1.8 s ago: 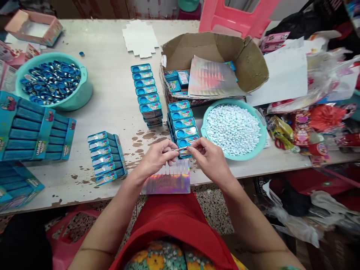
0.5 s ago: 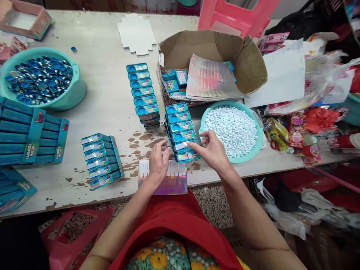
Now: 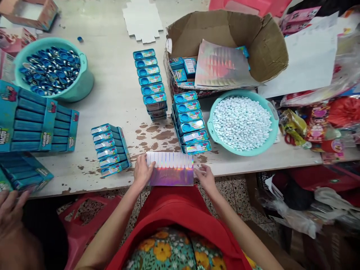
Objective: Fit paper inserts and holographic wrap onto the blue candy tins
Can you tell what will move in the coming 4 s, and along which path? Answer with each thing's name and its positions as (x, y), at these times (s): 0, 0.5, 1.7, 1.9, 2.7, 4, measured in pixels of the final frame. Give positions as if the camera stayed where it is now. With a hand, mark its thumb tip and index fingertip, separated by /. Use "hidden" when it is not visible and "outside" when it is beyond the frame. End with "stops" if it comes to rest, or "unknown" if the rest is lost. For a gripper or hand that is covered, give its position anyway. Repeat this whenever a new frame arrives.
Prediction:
holographic sticker sheet: (170, 169) (163, 170) (165, 176) (167, 176) (172, 188) (191, 201)
left hand: (153, 161)/(147, 154) (173, 176)/(176, 161) (182, 180)/(184, 163) (181, 179)/(189, 168) (189, 179)/(188, 176) (167, 212)/(161, 195)
right hand: (196, 168)/(201, 165) (186, 172)/(188, 168) (183, 178)/(186, 180) (182, 178)/(186, 183) (187, 184)/(192, 176) (213, 194)/(208, 179)

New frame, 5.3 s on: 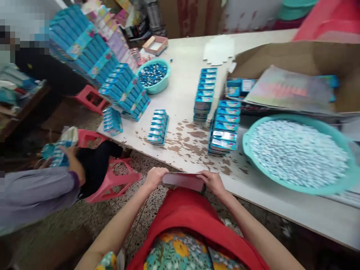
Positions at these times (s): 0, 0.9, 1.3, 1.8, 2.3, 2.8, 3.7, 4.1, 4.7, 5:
holographic sticker sheet: (184, 181) (183, 154) (183, 155) (184, 153) (185, 152) (185, 152) (182, 156) (184, 150) stops
holographic sticker strip: hidden hidden hidden (203, 157) (218, 131) (222, 121) (226, 122) stops
holographic sticker strip: hidden hidden hidden hidden hidden hidden hidden (205, 156) (224, 113) (224, 113)
left hand: (167, 175)/(169, 175) (202, 155)/(202, 157) (202, 154)/(200, 157) (201, 151)/(201, 154) (215, 132)/(214, 138) (217, 120)/(217, 119) (199, 151)/(196, 153) (200, 146)/(199, 150) (219, 111)/(219, 111) (219, 113)/(217, 112)
right hand: (199, 176)/(196, 176) (211, 155)/(206, 159) (205, 163)/(205, 154) (205, 163)/(204, 163) (224, 129)/(223, 131) (230, 120)/(234, 120) (201, 159)/(201, 151) (206, 155)/(206, 157) (233, 112)/(233, 115) (231, 113)/(236, 114)

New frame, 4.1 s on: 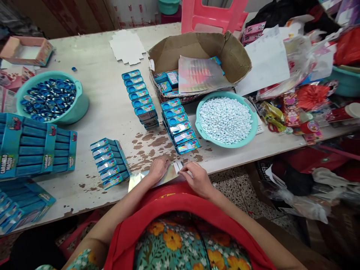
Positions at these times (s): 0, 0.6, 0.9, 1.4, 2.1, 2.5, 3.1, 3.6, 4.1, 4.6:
holographic sticker sheet: (156, 176) (158, 185) (158, 185) (161, 184) (156, 187) (164, 176) (158, 182) (158, 182) (154, 186) (158, 179)
holographic sticker strip: (181, 172) (173, 122) (172, 120) (176, 120) stops
holographic sticker strip: hidden hidden hidden hidden hidden (176, 169) (168, 113) (172, 113) stops
left hand: (169, 160)/(170, 163) (168, 124)/(168, 123) (168, 123)/(166, 122) (170, 162)/(165, 165) (166, 167)/(167, 170) (167, 158)/(170, 155) (160, 116)/(162, 113) (165, 131)/(165, 129) (163, 171)/(159, 177) (162, 160)/(164, 158)
right hand: (181, 171)/(182, 173) (180, 118)/(181, 121) (178, 117)/(182, 116) (189, 144)/(187, 139) (175, 176)/(170, 169) (180, 167)/(182, 169) (173, 111)/(177, 113) (181, 106)/(178, 103) (168, 176)/(165, 168) (172, 170)/(173, 171)

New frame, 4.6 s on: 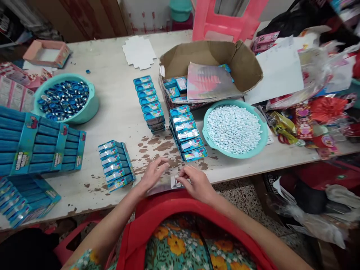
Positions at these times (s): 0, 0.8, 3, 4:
tray of blue candy tins: hidden hidden (177, 133) (187, 148)
holographic sticker strip: (175, 178) (174, 110) hidden hidden
left hand: (168, 166)/(170, 163) (167, 112)/(169, 107) (49, 170)/(33, 161) (167, 139)/(172, 141)
right hand: (178, 177)/(179, 178) (178, 108)/(181, 109) (119, 168)/(121, 156) (201, 162)/(204, 158)

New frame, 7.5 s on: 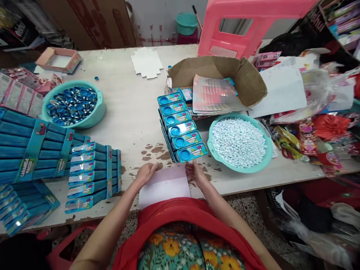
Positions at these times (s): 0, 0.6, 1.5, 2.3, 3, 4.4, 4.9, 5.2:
holographic sticker sheet: (164, 186) (168, 196) (160, 195) (175, 228) (175, 228) (160, 197) (160, 241) (160, 241)
holographic sticker strip: hidden hidden hidden (192, 214) (191, 165) (186, 167) stops
holographic sticker strip: hidden hidden hidden hidden hidden (167, 180) (171, 192) (177, 153)
left hand: (158, 162)/(157, 169) (158, 189)/(158, 189) (166, 184)/(166, 186) (185, 201)/(184, 197) (176, 158)/(176, 149) (163, 179)/(162, 182) (170, 195)/(169, 202) (169, 162)/(171, 158)

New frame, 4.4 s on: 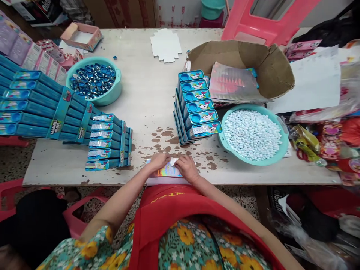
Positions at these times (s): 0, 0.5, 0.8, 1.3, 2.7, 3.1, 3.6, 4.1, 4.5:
holographic sticker sheet: (167, 170) (177, 182) (177, 182) (177, 182) (168, 170) (177, 177) (177, 177) (177, 177) (166, 172)
holographic sticker strip: (173, 161) (179, 167) (192, 126) (195, 117) stops
holographic sticker strip: hidden hidden hidden hidden hidden (174, 164) (190, 110) (194, 105) (194, 105)
left hand: (170, 159)/(168, 162) (179, 166)/(177, 173) (186, 127)/(188, 125) (182, 123)/(180, 123) (164, 159)/(165, 160) (178, 165)/(180, 161) (187, 111)/(188, 107) (179, 121)/(174, 123) (160, 165)/(157, 169)
right hand: (175, 165)/(175, 166) (186, 166)/(186, 168) (205, 122)/(206, 123) (211, 110)/(216, 106) (171, 170)/(169, 168) (186, 166)/(188, 169) (205, 104)/(207, 108) (211, 99)/(216, 97) (178, 165)/(177, 159)

